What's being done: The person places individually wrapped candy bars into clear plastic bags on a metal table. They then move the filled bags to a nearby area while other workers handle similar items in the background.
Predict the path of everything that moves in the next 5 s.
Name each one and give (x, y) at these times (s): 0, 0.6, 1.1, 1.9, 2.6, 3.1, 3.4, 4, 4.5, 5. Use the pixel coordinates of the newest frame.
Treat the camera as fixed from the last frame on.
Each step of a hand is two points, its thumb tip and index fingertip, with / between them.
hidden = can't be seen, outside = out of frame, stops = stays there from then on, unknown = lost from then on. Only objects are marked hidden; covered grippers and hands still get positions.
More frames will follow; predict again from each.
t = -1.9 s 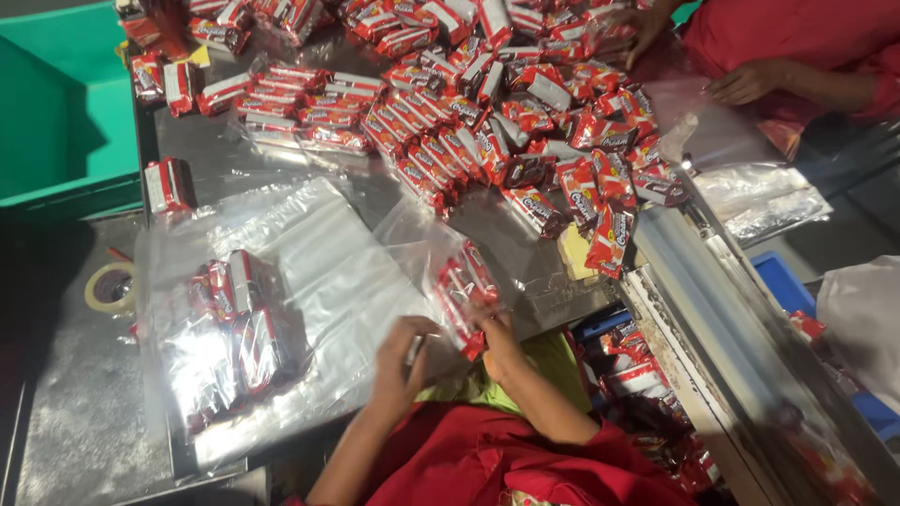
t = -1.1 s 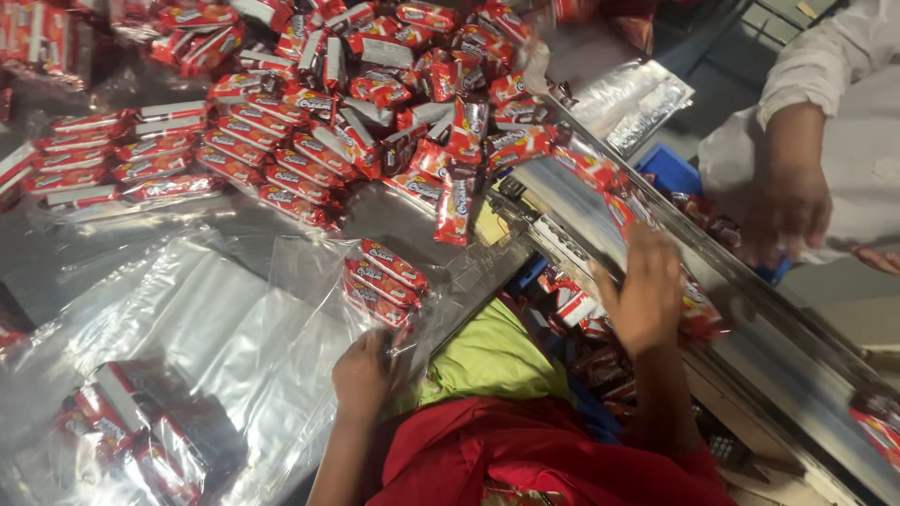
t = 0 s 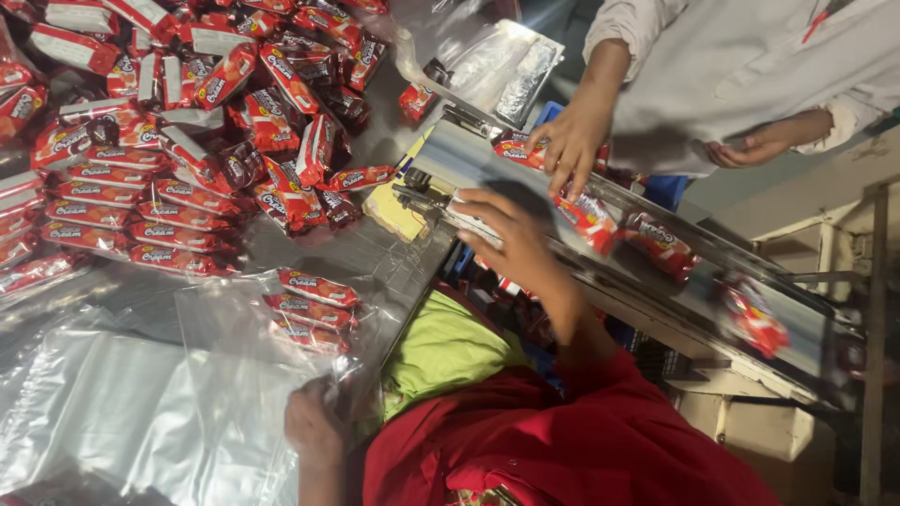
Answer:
clear plastic bag of candy bars: (292, 318) (295, 313) (294, 312) (289, 320) (267, 317) (288, 322) (307, 324) (261, 353) (281, 325) (293, 332)
first bunch of red candy bars: (312, 311) (312, 311) (312, 311) (296, 307) (267, 303) (278, 309) (300, 309) (248, 345) (270, 315) (282, 320)
left hand: (345, 378)/(327, 371) (326, 350)/(311, 339) (323, 352)/(308, 338) (325, 379)/(319, 375) (354, 373)/(348, 363) (322, 371)/(295, 367) (287, 342)/(285, 346) (365, 419)/(330, 415) (346, 395)/(332, 384) (374, 356)/(367, 357)
right hand: (463, 233)/(456, 204) (528, 238)/(527, 220) (472, 183)/(464, 139) (342, 348)/(334, 330) (331, 363)/(324, 279) (344, 371)/(334, 297) (339, 364)/(324, 314) (315, 370)/(286, 323) (339, 350)/(333, 294) (336, 349)/(334, 281)

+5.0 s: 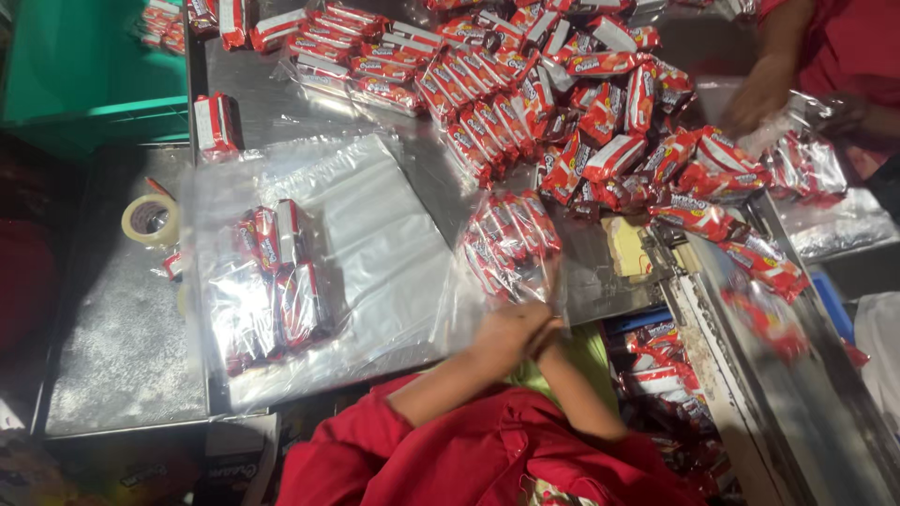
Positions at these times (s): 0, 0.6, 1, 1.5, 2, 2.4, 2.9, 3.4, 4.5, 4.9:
clear plastic bag of candy bars: (506, 253) (528, 236) (538, 229) (537, 227) (532, 222) (530, 219) (540, 220) (534, 232) (534, 225) (534, 221)
first bunch of red candy bars: (510, 239) (532, 219) (541, 204) stops
second bunch of red candy bars: hidden hidden hidden hidden hidden (789, 304) (603, 359) (564, 296) (560, 257) (560, 257)
left hand: (548, 324)/(540, 319) (520, 278)/(513, 273) (545, 301)/(537, 275) (540, 295)/(533, 275) (536, 289)/(530, 273) (530, 290)/(527, 271) (528, 263)/(525, 272) (519, 263)/(523, 266) (537, 305)/(523, 288) (535, 305)/(521, 289)
right hand: (514, 292)/(558, 247) (589, 367)/(589, 340) (665, 173)/(733, 149) (735, 237)/(774, 203) (843, 252)/(884, 226) (769, 329)/(844, 292) (658, 340)/(659, 286) (567, 323)/(590, 278) (740, 329)/(809, 336) (704, 137)/(739, 111)

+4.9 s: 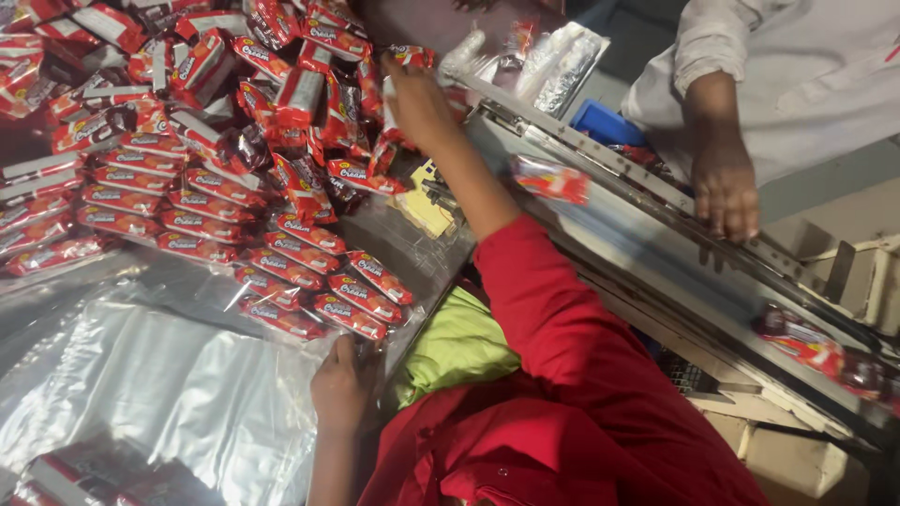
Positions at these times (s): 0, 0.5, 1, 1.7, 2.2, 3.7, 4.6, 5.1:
clear plastic bag of candy bars: (312, 281) (312, 278) (306, 281) (309, 295) (309, 277) (292, 299) (259, 332) (167, 266)
first bunch of red candy bars: (287, 273) (287, 273) (287, 273) (287, 273) (287, 273) (287, 273) (228, 307) (131, 252)
second bunch of red candy bars: (361, 295) (361, 295) (361, 295) (361, 295) (361, 295) (361, 295) (300, 310) (204, 247)
third bunch of red candy bars: hidden hidden hidden (431, 64) (613, 58) (367, 349) (305, 360) (202, 291)
left hand: (377, 345)/(354, 345) (372, 341)/(353, 345) (369, 342)/(348, 346) (380, 348)/(359, 346) (376, 340)/(356, 340) (359, 353)/(344, 337) (320, 406)/(282, 391) (323, 415)/(301, 393)
right hand: (381, 103)/(387, 63) (524, 182)/(555, 133) (478, 122)/(499, 62) (421, 107)/(446, 49) (590, 83)/(645, 23) (381, 306)/(348, 291) (350, 372)/(337, 325) (252, 289)/(218, 247)

